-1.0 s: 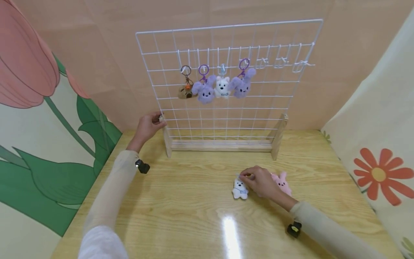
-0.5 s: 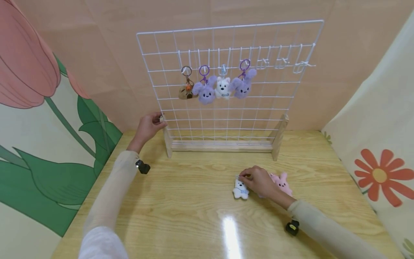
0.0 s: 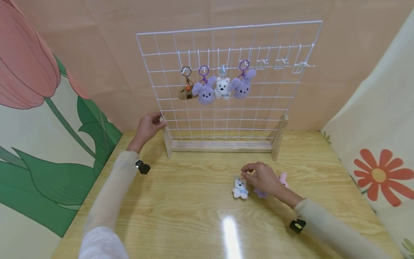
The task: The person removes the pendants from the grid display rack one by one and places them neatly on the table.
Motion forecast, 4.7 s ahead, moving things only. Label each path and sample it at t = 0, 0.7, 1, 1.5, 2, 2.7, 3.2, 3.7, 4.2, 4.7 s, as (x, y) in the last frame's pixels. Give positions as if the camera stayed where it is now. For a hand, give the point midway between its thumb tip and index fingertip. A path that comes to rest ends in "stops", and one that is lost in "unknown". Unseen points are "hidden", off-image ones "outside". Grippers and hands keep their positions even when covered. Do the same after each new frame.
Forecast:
right hand: (249, 173) (255, 143) (258, 124) (262, 93) (258, 75) (256, 69) stops

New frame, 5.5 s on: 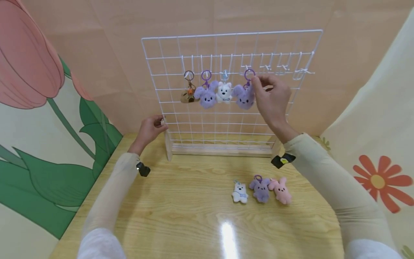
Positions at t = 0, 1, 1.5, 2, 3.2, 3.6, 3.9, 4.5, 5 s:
purple bunny plush keychain: (245, 96) (241, 109) (235, 123) (233, 135) (227, 166) (223, 178) (223, 185) (222, 196) (222, 194)
right hand: (261, 77) (257, 91) (251, 107) (248, 121) (239, 155) (236, 168) (235, 176) (235, 186) (234, 182)

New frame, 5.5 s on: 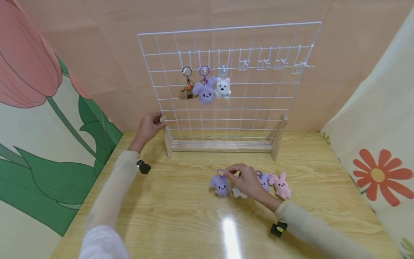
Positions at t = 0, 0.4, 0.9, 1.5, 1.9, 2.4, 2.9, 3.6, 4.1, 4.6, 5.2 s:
right hand: (232, 174) (234, 172) (234, 171) (233, 172) (234, 165) (237, 139) (239, 112) (236, 82) (232, 76) stops

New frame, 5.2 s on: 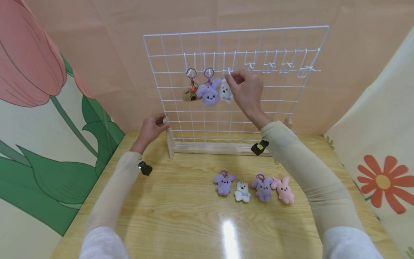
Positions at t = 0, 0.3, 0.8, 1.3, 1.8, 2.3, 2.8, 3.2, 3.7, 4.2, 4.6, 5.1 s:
white bear plush keychain: (226, 91) (227, 91) (227, 95) (225, 102) (221, 117) (219, 131) (217, 145) (214, 154) (212, 169) (209, 180) (207, 189) (206, 192)
right hand: (235, 75) (237, 75) (238, 79) (236, 88) (230, 103) (228, 119) (225, 136) (221, 147) (218, 162) (215, 174) (212, 182) (212, 185)

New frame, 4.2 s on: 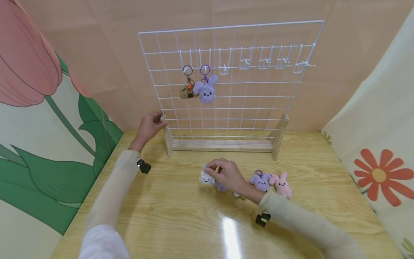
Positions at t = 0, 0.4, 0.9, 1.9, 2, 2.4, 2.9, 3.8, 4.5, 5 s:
white bear plush keychain: (206, 177) (205, 186) (204, 188) (205, 184) stops
right hand: (213, 171) (210, 179) (210, 182) (211, 173) (211, 173) (212, 173) (214, 167) (218, 135) (219, 96) (216, 78)

